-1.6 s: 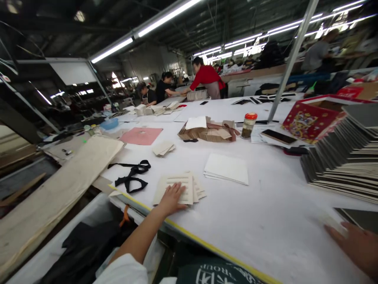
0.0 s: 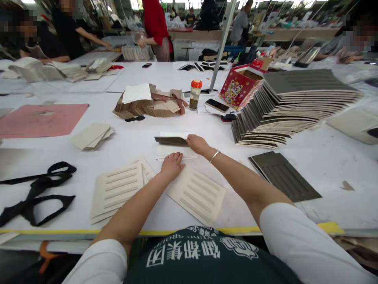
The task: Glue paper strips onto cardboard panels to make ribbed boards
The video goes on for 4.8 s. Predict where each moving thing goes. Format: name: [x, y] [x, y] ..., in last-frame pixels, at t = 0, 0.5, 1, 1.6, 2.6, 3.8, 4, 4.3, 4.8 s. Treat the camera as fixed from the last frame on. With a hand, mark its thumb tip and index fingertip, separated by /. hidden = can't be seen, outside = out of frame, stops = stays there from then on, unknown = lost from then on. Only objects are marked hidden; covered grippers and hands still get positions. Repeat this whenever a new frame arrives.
cream ribbed cardboard panel: [197, 194] [201, 196] [204, 205] [208, 219] hidden hidden hidden hidden hidden
dark green sheet with white backing: [172, 140] [241, 166] [220, 196] [199, 191] [197, 188] [198, 190] stops
left hand: [184, 164]/[183, 154] [198, 194]/[196, 176] [197, 194]/[194, 178] [189, 188]/[187, 182] [189, 193]/[184, 184] [179, 202]/[176, 192] [175, 202]/[174, 194] stops
right hand: [186, 138]/[188, 140] [228, 137]/[230, 138] [229, 181]/[224, 172] [216, 188]/[217, 188] [219, 202]/[226, 207] [219, 206]/[223, 208] stops

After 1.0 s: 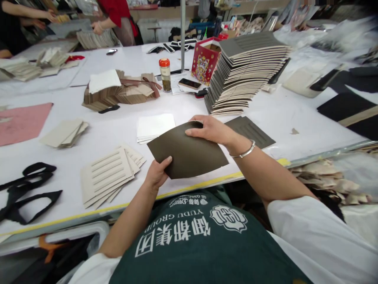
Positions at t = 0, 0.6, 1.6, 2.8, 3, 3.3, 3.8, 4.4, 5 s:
cream ribbed cardboard panel: [185, 170] [188, 178] hidden hidden hidden hidden hidden hidden hidden
dark green sheet with white backing: [187, 151] [177, 157] [178, 157] [179, 160] [177, 161] [177, 161] [176, 161] [179, 159] [180, 158]
left hand: [171, 156]/[170, 147] [167, 156]/[166, 154] [169, 163]/[166, 158] [162, 172]/[159, 166] [160, 174]/[158, 168] [159, 176]/[158, 170] [159, 175]/[157, 168] [196, 179]/[200, 174] [198, 169]/[197, 168]
right hand: [189, 133]/[188, 131] [191, 152]/[193, 153] [197, 165]/[203, 167] [198, 168]/[202, 170] [197, 169]/[202, 171] [197, 170]/[202, 171] [197, 169]/[201, 171] [199, 167]/[202, 169] [196, 158]/[200, 161]

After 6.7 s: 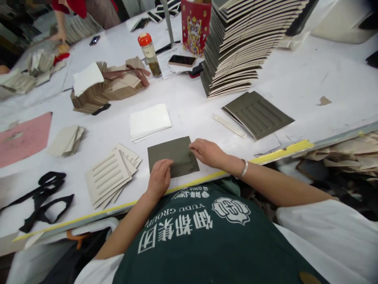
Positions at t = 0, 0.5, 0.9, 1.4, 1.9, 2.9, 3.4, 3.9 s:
left hand: [171, 168]/[176, 162] [171, 188]/[177, 178] [157, 183]/[162, 178] [171, 177]/[167, 172] [177, 175]/[174, 165] [163, 160]/[161, 159] [156, 156]/[154, 157] [166, 154]/[165, 149]
right hand: [192, 150]/[189, 148] [188, 183]/[180, 178] [186, 175]/[181, 173] [183, 173]/[184, 170] [179, 172]/[174, 165] [175, 159]/[176, 155] [178, 153]/[180, 151] [176, 149]/[175, 147]

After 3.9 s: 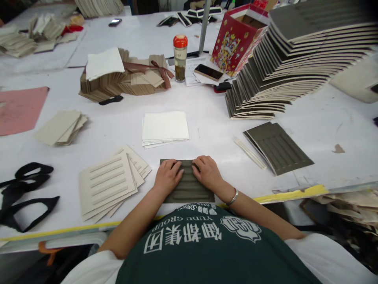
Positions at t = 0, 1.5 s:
left hand: [182, 170]/[182, 163] [178, 191]/[172, 174]
right hand: [194, 167]/[193, 164] [182, 175]/[181, 165]

